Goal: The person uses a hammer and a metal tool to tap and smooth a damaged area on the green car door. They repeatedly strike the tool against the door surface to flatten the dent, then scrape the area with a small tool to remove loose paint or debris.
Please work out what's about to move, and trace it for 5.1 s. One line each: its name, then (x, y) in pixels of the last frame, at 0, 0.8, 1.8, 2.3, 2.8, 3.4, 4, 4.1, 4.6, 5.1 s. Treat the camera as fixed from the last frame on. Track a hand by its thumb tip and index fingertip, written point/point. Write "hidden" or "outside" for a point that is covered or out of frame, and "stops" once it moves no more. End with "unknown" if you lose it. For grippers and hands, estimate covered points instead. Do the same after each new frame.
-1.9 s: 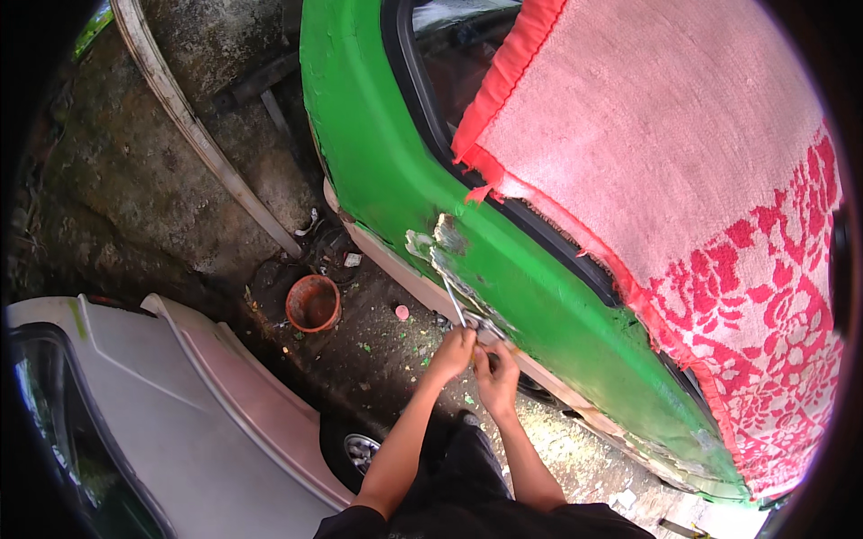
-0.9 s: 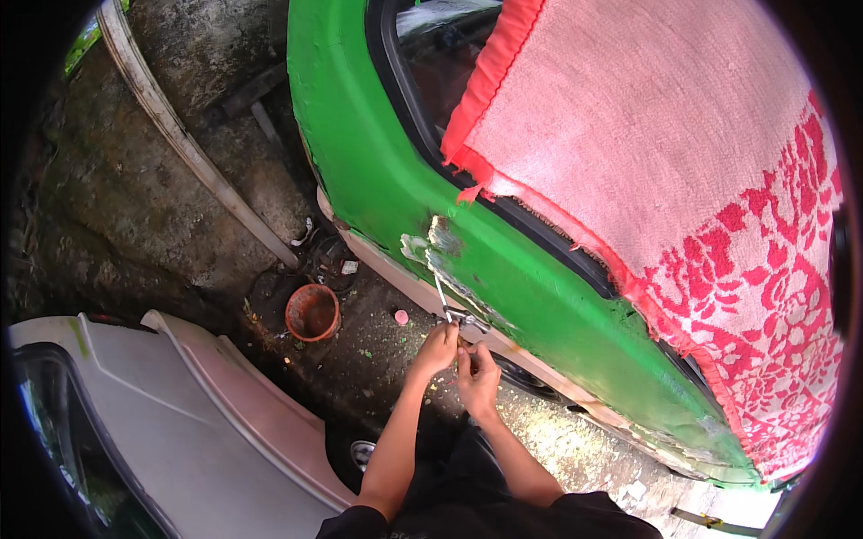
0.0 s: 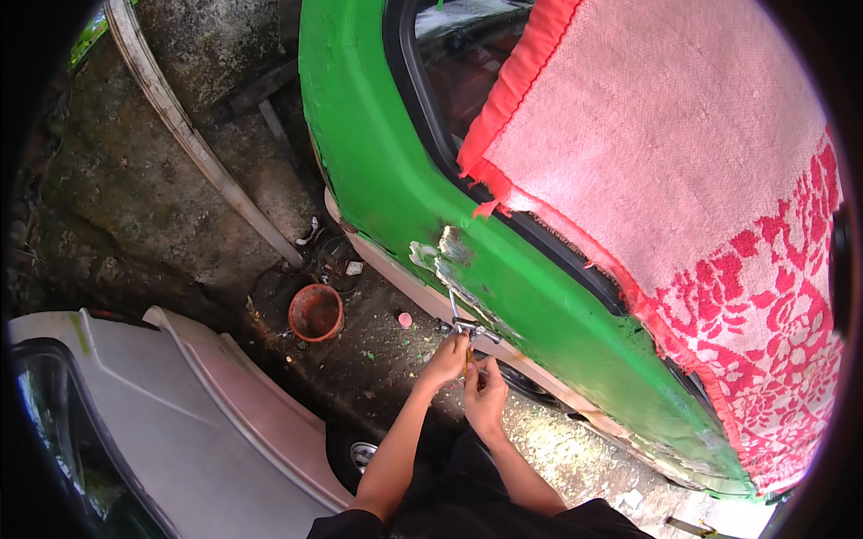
yellow-handled screwdriver: (457, 318) (463, 322) (462, 323) (459, 328) (465, 328) (465, 330) (459, 329) (473, 337) (459, 328) (456, 328)
small metal hammer: (465, 336) (479, 343) (474, 337) (464, 346) (480, 342) (479, 344) (475, 343) (490, 355) (476, 338) (473, 337)
left hand: (467, 334)/(470, 352) (466, 329)/(477, 342) (465, 336)/(476, 346) (459, 345)/(462, 353) (471, 331)/(486, 343) (482, 334)/(473, 344) (479, 332)/(473, 349) (485, 335)/(481, 343) (481, 326)/(480, 347) (478, 330)/(472, 351)

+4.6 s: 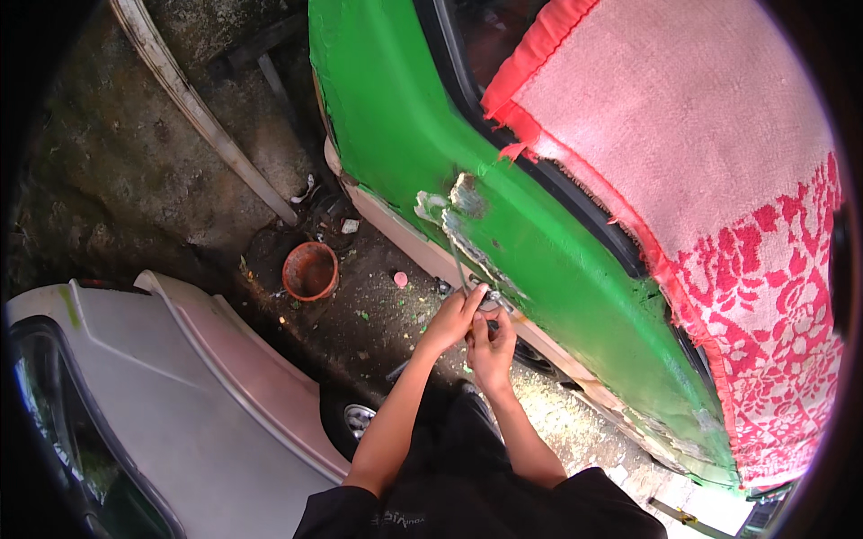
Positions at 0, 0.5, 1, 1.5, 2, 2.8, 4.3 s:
small metal hammer: (483, 300) (480, 300) (496, 312) (477, 290) (482, 295) (493, 302) (420, 327)
left hand: (489, 288)/(486, 311) (486, 293)/(478, 315) (492, 291)/(486, 315) (487, 284)/(477, 306) (493, 290)/(488, 314) (499, 291)/(493, 308) (420, 311)/(427, 331)

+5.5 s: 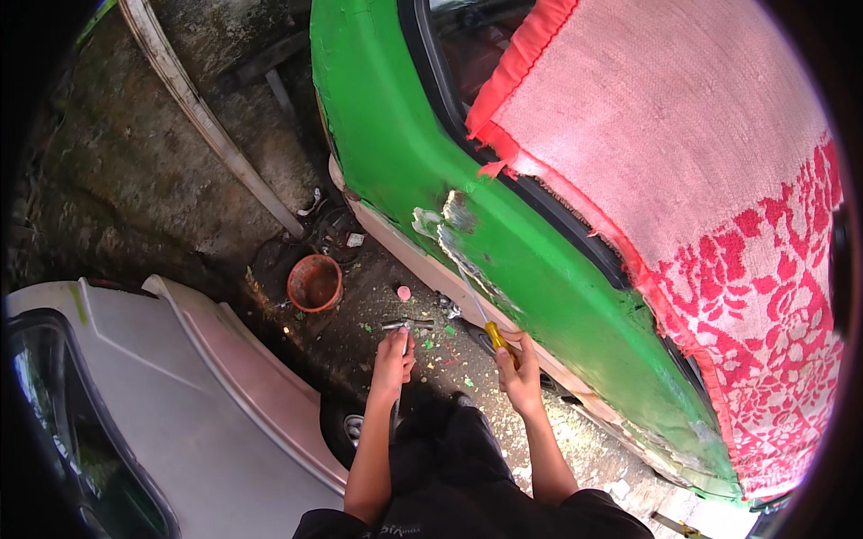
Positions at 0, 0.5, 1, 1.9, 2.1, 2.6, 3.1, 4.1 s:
yellow-handled screwdriver: (485, 318) (485, 307) (474, 302) (486, 312) (464, 300) (473, 311) (476, 292) (476, 306)
small metal hammer: (403, 345) (401, 347) (398, 352) (401, 359) (401, 357) (396, 361) stops
left hand: (404, 328)/(410, 347) (399, 331)/(407, 349) (396, 338)/(403, 356) (400, 341)/(407, 360) (400, 343)/(406, 361) (395, 346)/(401, 363) (395, 343)/(402, 360) (403, 350)/(386, 339)
right hand: (500, 348)/(502, 341) (504, 331)/(501, 333) (496, 327)/(493, 331) (502, 327)/(498, 334) (487, 318)/(485, 325) (497, 330)/(491, 336) (495, 311)/(491, 315) (498, 333)/(499, 323)

